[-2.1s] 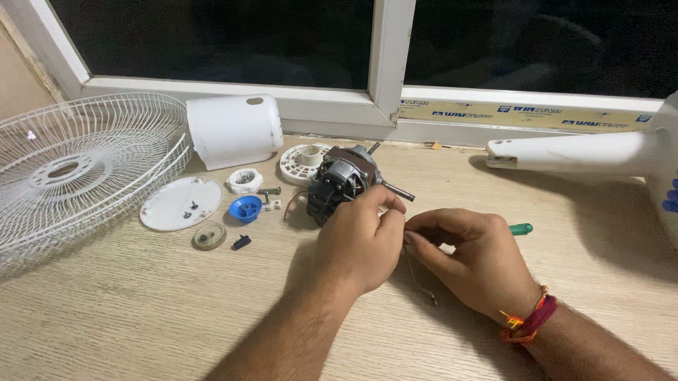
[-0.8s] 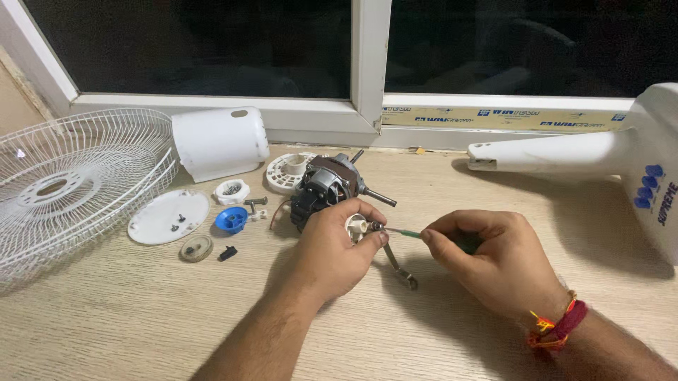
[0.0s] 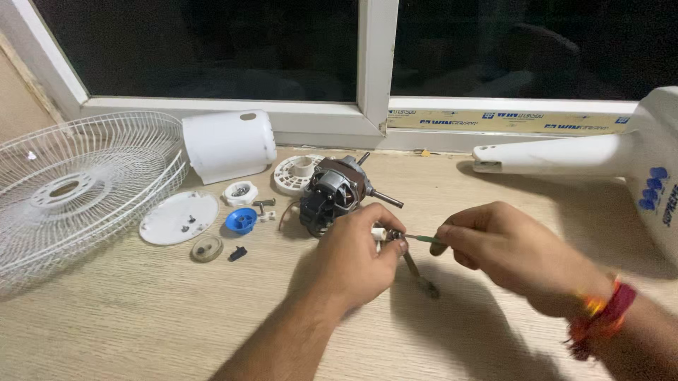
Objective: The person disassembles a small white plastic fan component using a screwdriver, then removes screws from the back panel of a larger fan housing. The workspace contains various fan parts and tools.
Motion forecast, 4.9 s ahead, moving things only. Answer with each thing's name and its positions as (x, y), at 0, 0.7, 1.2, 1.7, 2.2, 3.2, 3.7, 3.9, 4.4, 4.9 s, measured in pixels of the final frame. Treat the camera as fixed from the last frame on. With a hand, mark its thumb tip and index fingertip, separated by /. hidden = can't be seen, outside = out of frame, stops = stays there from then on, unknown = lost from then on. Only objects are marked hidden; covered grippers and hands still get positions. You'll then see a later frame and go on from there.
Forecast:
green-handled screwdriver: (439, 241) (429, 243) (459, 260) (453, 274) (453, 274) (438, 253) (432, 248) (431, 248) (437, 241) (427, 236)
right hand: (446, 236)/(447, 253) (450, 255)/(423, 234) (495, 200)/(466, 217) (484, 232)/(462, 236) (505, 264)/(492, 266) (446, 250)/(443, 256) (437, 246)/(435, 256) (437, 245)/(437, 254) (436, 243)/(431, 244) (424, 239)/(429, 253)

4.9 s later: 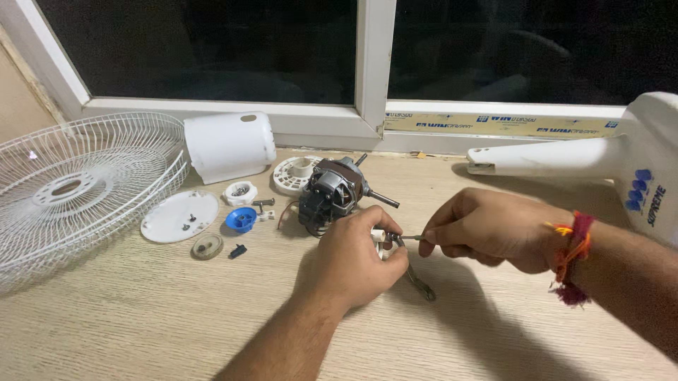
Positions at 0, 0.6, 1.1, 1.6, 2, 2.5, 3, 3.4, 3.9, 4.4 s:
green-handled screwdriver: (424, 238) (413, 236) (411, 241) (407, 242) (445, 253) (406, 242) (458, 257) (406, 235) (422, 241) (441, 222)
flat metal link arm: (414, 275) (409, 272) (411, 277) (411, 276) (414, 283) (408, 275) (412, 278) (407, 273) (410, 277) (401, 263)
left hand: (404, 256)/(396, 238) (397, 257)/(391, 239) (399, 258)/(394, 239) (397, 260)/(389, 241) (402, 262)/(391, 242) (396, 259)/(389, 236) (396, 263)/(390, 240) (401, 254)/(390, 233) (400, 259)/(393, 239) (391, 256)/(389, 218)
right hand: (421, 241)/(426, 255) (423, 243)/(407, 234) (430, 250)/(421, 266) (435, 256)/(426, 252) (413, 241)/(431, 267) (435, 262)/(419, 246) (425, 253)/(436, 273) (447, 252)/(442, 253) (425, 256)/(424, 256) (446, 228)/(441, 216)

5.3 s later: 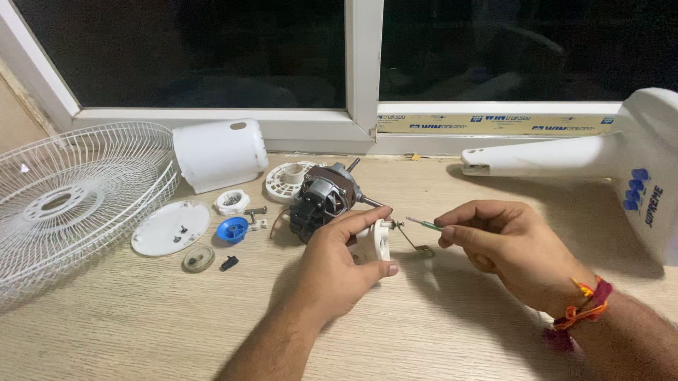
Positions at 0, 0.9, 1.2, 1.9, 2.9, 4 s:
green-handled screwdriver: (434, 226) (440, 237) (447, 240) (456, 249) (436, 237) (441, 236)
flat metal link arm: (411, 241) (414, 246) (417, 245) (420, 246) (419, 247) (422, 253)
left hand: (404, 271)/(397, 206) (397, 278)/(393, 224) (398, 279)/(394, 226) (398, 281)/(401, 229) (401, 273)/(396, 222) (401, 272)/(397, 222)
right hand: (455, 231)/(444, 227) (451, 225)/(446, 237) (455, 224)/(447, 237) (456, 229)/(457, 248) (446, 242)/(453, 250) (452, 243)/(454, 237)

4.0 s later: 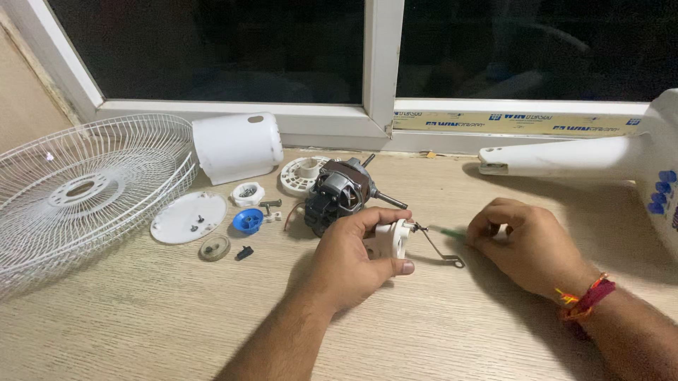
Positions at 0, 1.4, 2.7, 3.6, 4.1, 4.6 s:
green-handled screwdriver: (458, 235) hidden (450, 218) stops
white plastic pivot bracket: (394, 239) (400, 240) (387, 236) (364, 255) (373, 259) (382, 263)
flat metal link arm: (439, 251) (444, 262) (431, 272) (432, 231) (439, 263) (286, 246)
small dark screw: (420, 228) (426, 226) (411, 245) (413, 258) (413, 258) hidden
left hand: (417, 269)/(413, 219) (420, 269)/(415, 221) (405, 255)/(403, 208) (396, 266)/(367, 231) (417, 234)/(417, 222) (275, 219)/(274, 213)
right hand: (468, 243)/(470, 237) (441, 228)/(432, 228) (426, 266)/(434, 230) (442, 237)/(444, 215) (433, 240)/(438, 222) (432, 237)/(435, 232)

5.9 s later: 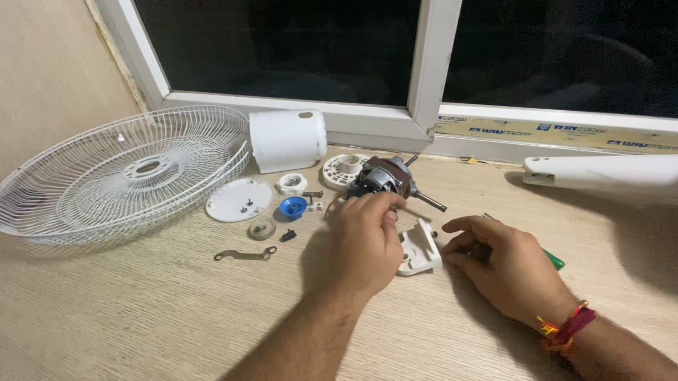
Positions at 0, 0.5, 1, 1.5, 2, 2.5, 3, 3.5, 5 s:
white plastic pivot bracket: (420, 251) (420, 251) (420, 251) (420, 251) (420, 251) (420, 251) (420, 251) (420, 251) (469, 204)
small dark screw: hidden (450, 235) hidden hidden hidden hidden (233, 203) stops
left hand: (395, 212)/(405, 204) (453, 247)/(457, 224) (436, 230)/(441, 222) (267, 187)/(263, 182) (221, 200)/(222, 199) (229, 211)/(234, 201) (437, 229)/(435, 211) (359, 196)/(358, 205) (385, 203)/(366, 204)
right hand: (448, 258)/(447, 228) (471, 232)/(459, 211) (481, 224)/(461, 206) (490, 216)/(476, 201) (488, 224)/(478, 208) (490, 225)/(482, 210) (489, 228)/(471, 224) (464, 223)/(472, 260) (475, 242)/(481, 212)

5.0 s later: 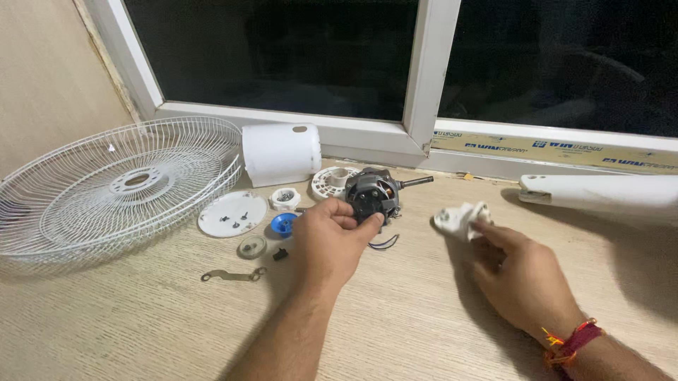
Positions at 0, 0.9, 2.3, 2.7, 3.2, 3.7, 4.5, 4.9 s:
green-handled screwdriver: hidden (517, 251) (512, 269) stops
white plastic pivot bracket: (462, 220) (465, 177) (465, 177) (465, 177) (465, 177) (448, 170) (323, 200) (310, 206)
white fan base with stand: (630, 196) (630, 196) outside outside (656, 191) stops
left hand: (378, 220)/(359, 220) (378, 223)/(359, 219) (432, 271)/(424, 271) (439, 271)/(432, 258) (440, 267)/(440, 263) (437, 258)/(439, 255) (406, 228)/(407, 234) (393, 237)/(390, 248)
right hand: (469, 258)/(475, 228) (506, 273)/(518, 250) outside (659, 234)/outside (487, 207)/(476, 177) (457, 173)/(458, 169) (326, 182)/(316, 174) (464, 216)/(461, 208)

